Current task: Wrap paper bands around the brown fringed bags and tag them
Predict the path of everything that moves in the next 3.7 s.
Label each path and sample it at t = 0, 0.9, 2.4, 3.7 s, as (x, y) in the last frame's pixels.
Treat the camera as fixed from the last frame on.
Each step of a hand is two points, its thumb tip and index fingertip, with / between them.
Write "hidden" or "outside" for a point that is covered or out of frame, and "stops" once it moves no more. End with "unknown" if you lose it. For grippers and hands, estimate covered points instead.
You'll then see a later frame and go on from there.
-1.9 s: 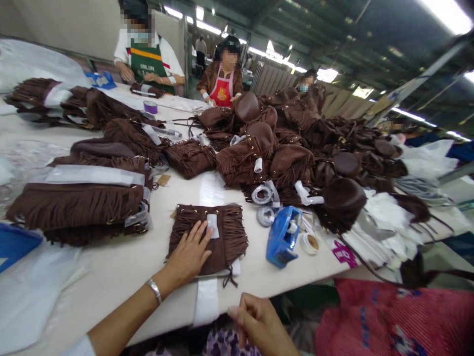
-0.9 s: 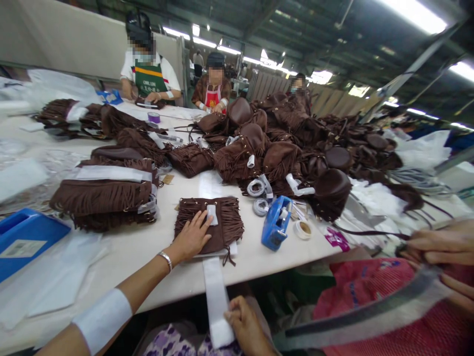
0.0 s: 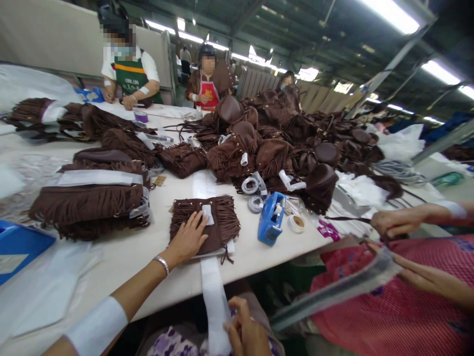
white paper band: (215, 302) (208, 299) (205, 291) (207, 231)
left hand: (205, 234)/(208, 218) (205, 235)/(208, 218) (203, 235)/(207, 218) (191, 234)/(207, 219)
right hand: (225, 329)/(227, 309) (236, 330)/(236, 329) (217, 326)/(206, 319) (210, 214)/(212, 206)

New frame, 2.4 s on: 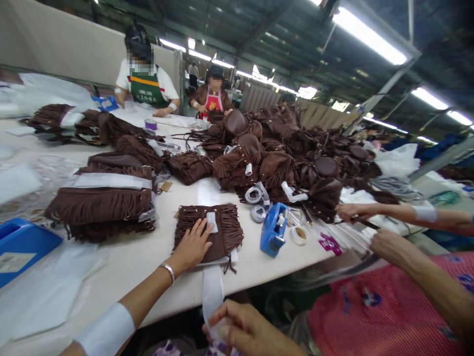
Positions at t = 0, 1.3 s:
white paper band: (213, 299) (212, 239)
left hand: (208, 243)/(212, 226) (196, 241)/(212, 226)
right hand: (224, 336)/(212, 329) (215, 222)/(217, 214)

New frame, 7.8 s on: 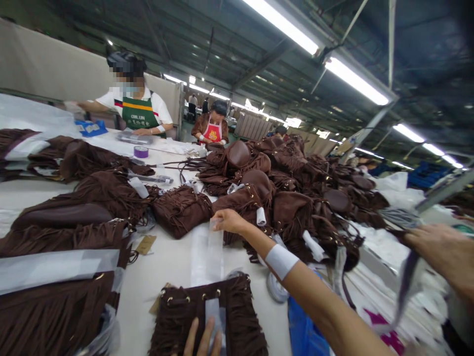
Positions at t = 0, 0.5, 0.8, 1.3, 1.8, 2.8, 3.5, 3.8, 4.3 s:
white paper band: (213, 257) (211, 255) (211, 254) (213, 256) (219, 331) (218, 334) (217, 329) stops
right hand: (215, 229)/(213, 222) (212, 224)/(210, 223) (213, 222)/(211, 222) (214, 225)/(213, 222) outside outside outside outside outside

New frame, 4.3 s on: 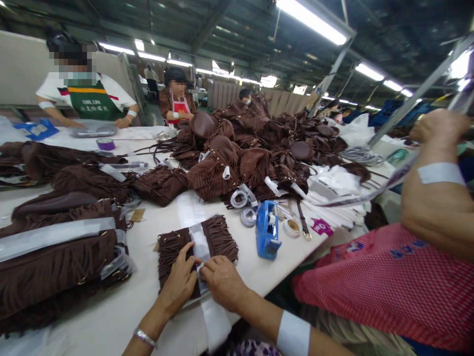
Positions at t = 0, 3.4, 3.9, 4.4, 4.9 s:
right hand: (205, 279)/(202, 275) (202, 270)/(209, 268) unknown

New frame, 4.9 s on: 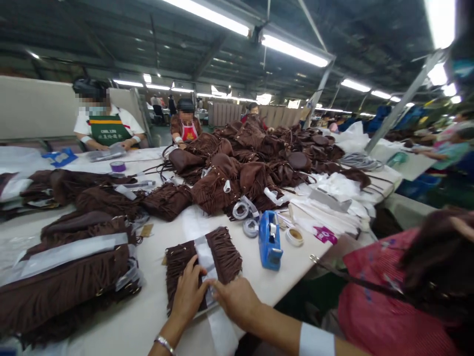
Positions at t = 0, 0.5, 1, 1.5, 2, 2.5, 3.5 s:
brown fringed bag: (202, 265) (204, 271) (206, 275) (209, 273) stops
white paper band: (206, 260) (210, 267) (211, 272) (210, 270) (208, 266) (208, 266) (204, 275)
left hand: (207, 279)/(207, 277) (203, 273)/(207, 272) (183, 328)/(183, 324) unknown
right hand: (219, 300)/(214, 285) (228, 249)/(225, 242) (206, 251)/(200, 237) (189, 239)/(200, 242) (188, 239)/(200, 243) (195, 237)/(200, 242) (206, 244)/(200, 243)

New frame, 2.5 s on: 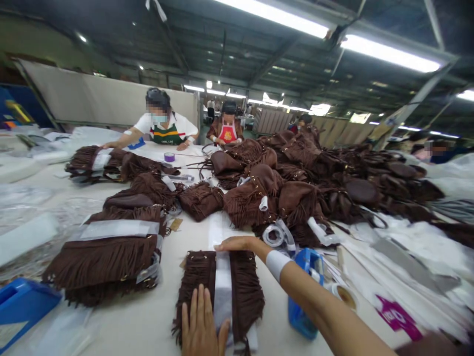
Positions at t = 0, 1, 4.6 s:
brown fringed bag: (221, 295) (223, 303) (130, 206)
white paper band: (223, 292) (217, 311) (132, 211)
left hand: (222, 314)/(208, 292) outside/(154, 342) (184, 213)/(183, 204)
right hand: (216, 250)/(219, 255) (227, 272)/(221, 264) (262, 190)/(268, 182)

